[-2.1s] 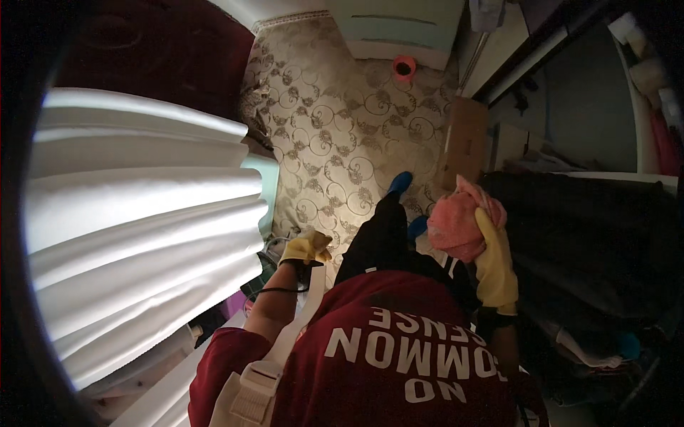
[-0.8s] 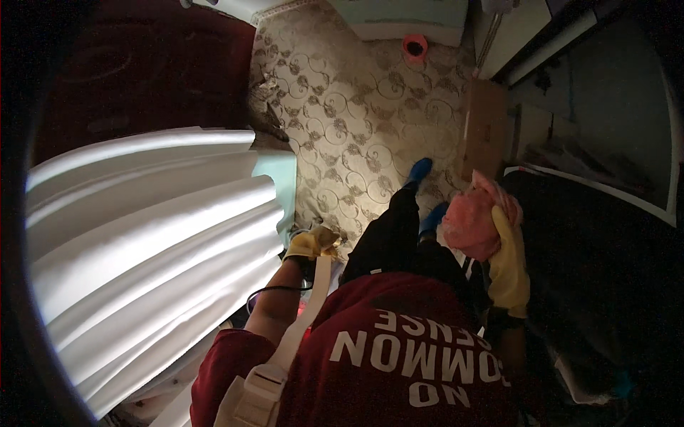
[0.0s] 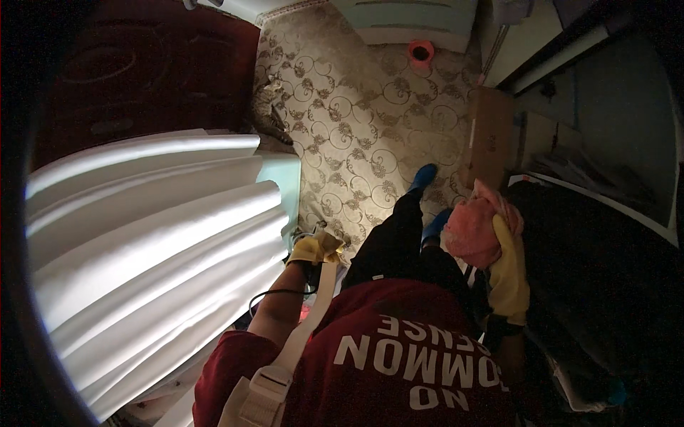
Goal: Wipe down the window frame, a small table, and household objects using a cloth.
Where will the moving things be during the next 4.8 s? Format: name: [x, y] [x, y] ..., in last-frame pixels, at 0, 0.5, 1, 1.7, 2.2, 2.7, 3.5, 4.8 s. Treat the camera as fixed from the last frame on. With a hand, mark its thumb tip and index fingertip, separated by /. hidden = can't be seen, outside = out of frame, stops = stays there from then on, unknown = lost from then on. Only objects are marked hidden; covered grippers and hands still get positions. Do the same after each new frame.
pink cloth: [479, 226] [472, 220] [479, 220] [473, 228] [474, 239] [483, 248] [506, 282] [505, 290]
left hand: [330, 246]/[329, 243] [324, 250]/[323, 246] [327, 241]/[326, 236] [332, 241]/[333, 238] [334, 240]/[339, 239] [333, 234]/[339, 233] [332, 229]/[336, 226] [342, 181]/[352, 177]
right hand: [502, 214]/[507, 199] [489, 206]/[493, 191] [504, 210]/[508, 195] [493, 214]/[493, 196] [514, 227]/[508, 217] [514, 249]/[517, 214] [531, 288]/[530, 253] [526, 303]/[533, 274]

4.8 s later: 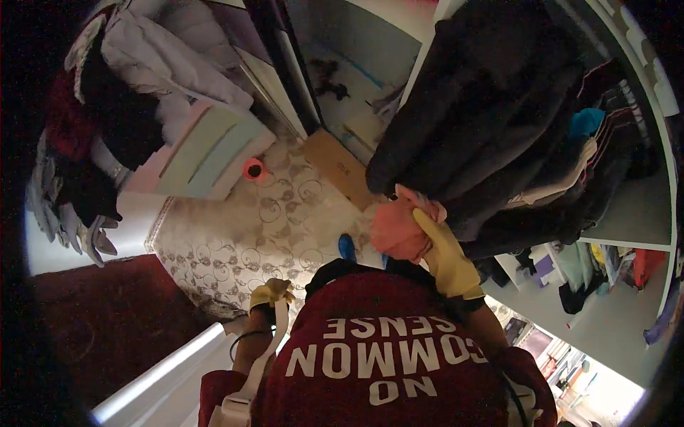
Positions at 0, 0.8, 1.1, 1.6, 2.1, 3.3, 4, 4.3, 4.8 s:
pink cloth: [403, 225] [411, 232] [415, 230] [415, 231] [418, 231] [417, 234] [398, 220] [357, 227] [346, 238]
left hand: [284, 296]/[289, 288] [276, 286]/[288, 281] [286, 280]/[292, 279] [283, 280]/[289, 287] [288, 277]/[294, 281] [287, 287]/[294, 283] [288, 261]/[291, 257] [291, 297]/[288, 290] [310, 330]/[301, 324]
right hand: [423, 211]/[407, 194] [430, 220]/[420, 200] [433, 219]/[424, 196] [436, 218]/[421, 200] [433, 222]/[423, 201] [434, 223]/[422, 203] [421, 208]/[406, 190] [372, 203]/[347, 193] [358, 215]/[336, 211]

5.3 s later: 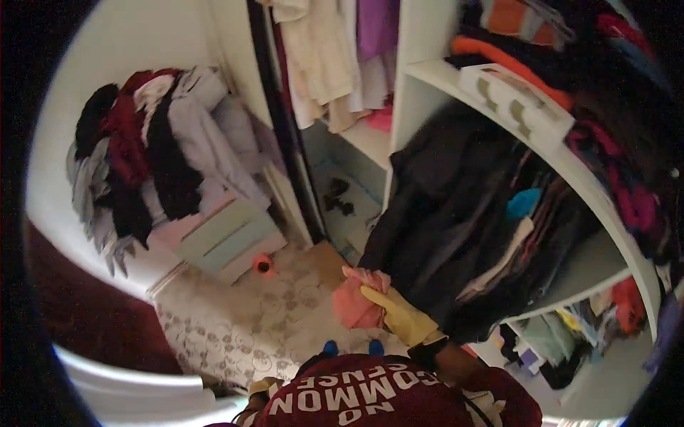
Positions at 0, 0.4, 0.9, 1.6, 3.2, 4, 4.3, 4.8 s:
pink cloth: [359, 299] [356, 270] [415, 68] [345, 159] [350, 326] [355, 339] [353, 332] [360, 328]
left hand: [279, 378]/[280, 375] [277, 337]/[279, 334] [278, 343]/[280, 341] [275, 360]/[280, 358] [274, 370]/[274, 368] [271, 366]/[272, 362] [275, 364]/[272, 359] [268, 353]/[274, 354]
right hand: [368, 290]/[356, 277] [362, 276]/[369, 247] [400, 113]/[406, 111] [383, 144]/[380, 134] [364, 320]/[357, 312] [356, 338]/[354, 329] [351, 342]/[355, 336] [357, 343]/[363, 338]

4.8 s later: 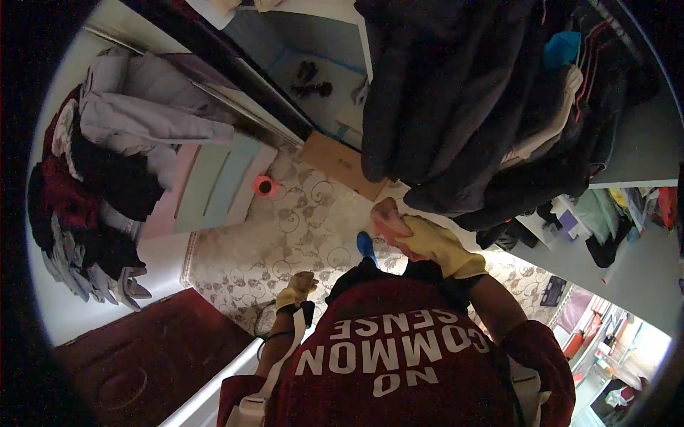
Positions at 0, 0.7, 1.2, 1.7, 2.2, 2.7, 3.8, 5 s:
left hand: [305, 278]/[310, 276] [311, 281]/[311, 275] [314, 289]/[313, 279] [310, 285]/[311, 279] [314, 280]/[314, 278] [313, 287]/[313, 279] [312, 281]/[314, 276] [316, 287]/[316, 279]
right hand: [394, 243]/[397, 233] [390, 248]/[396, 239] [393, 246]/[397, 241] [393, 249]/[399, 244] [396, 247]/[399, 245] stops

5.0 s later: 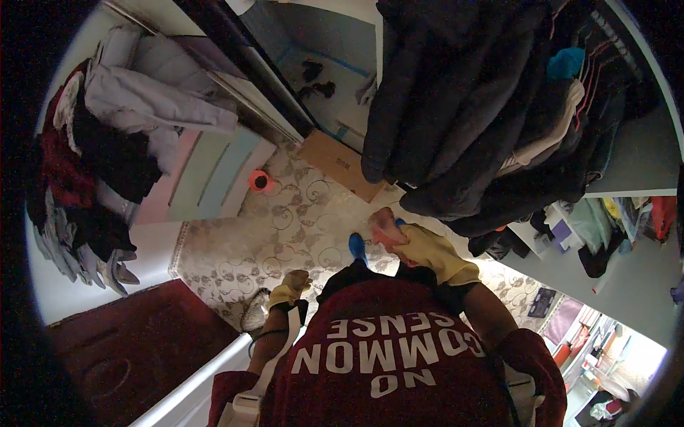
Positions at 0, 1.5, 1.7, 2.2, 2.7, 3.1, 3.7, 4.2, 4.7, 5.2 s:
pink cloth: [387, 230] [381, 236] [381, 236] [366, 239] [358, 248] [394, 266] [490, 342] [516, 360] [546, 354] [557, 361]
left hand: [309, 282]/[310, 274] [316, 282]/[315, 283] [317, 286]/[318, 286] [321, 292]/[319, 287] [307, 286]/[308, 284] [299, 258]/[299, 254] [402, 235]/[396, 234] [464, 240]/[459, 239] [513, 268]/[510, 266] [529, 291]/[523, 287]
right hand: [390, 249]/[397, 250] [389, 254]/[393, 254] [388, 256]/[391, 254] [379, 259]/[386, 257] [370, 269]/[373, 264] [391, 282]/[394, 274] [482, 350]/[482, 346] [514, 361]/[514, 356] [539, 359]/[543, 354] [555, 364]/[554, 359]

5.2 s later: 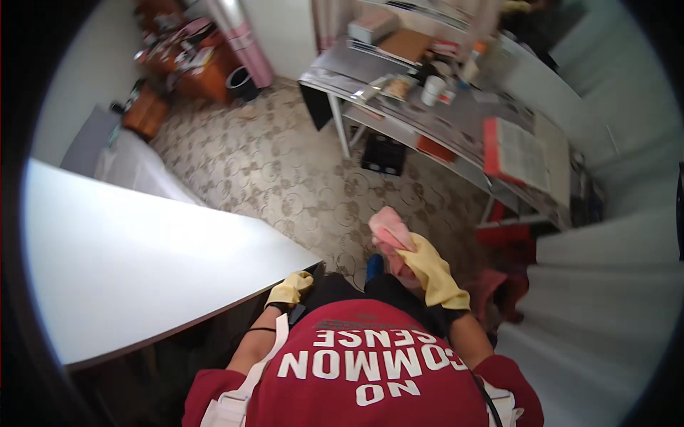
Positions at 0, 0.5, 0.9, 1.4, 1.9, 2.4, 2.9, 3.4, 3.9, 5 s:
pink cloth: [392, 237] [375, 203] [312, 157] [259, 126] [226, 92] [204, 89] [177, 95] [165, 94] [157, 98] [146, 102]
left hand: [309, 281]/[310, 283] [309, 241]/[308, 243] [284, 226]/[285, 226] [273, 225]/[271, 227] [247, 222]/[250, 224] [216, 196]/[219, 198] [212, 193]/[212, 197] [181, 180]/[187, 183] [194, 192]/[198, 195] [176, 193]/[179, 194]
right hand: [392, 252]/[389, 246] [375, 204]/[373, 204] [313, 156]/[312, 154] [261, 121]/[260, 122] [227, 90]/[226, 93] [203, 88]/[203, 90] [177, 92]/[179, 94] [167, 91]/[169, 93] [156, 95]/[159, 97] [144, 97]/[146, 98]

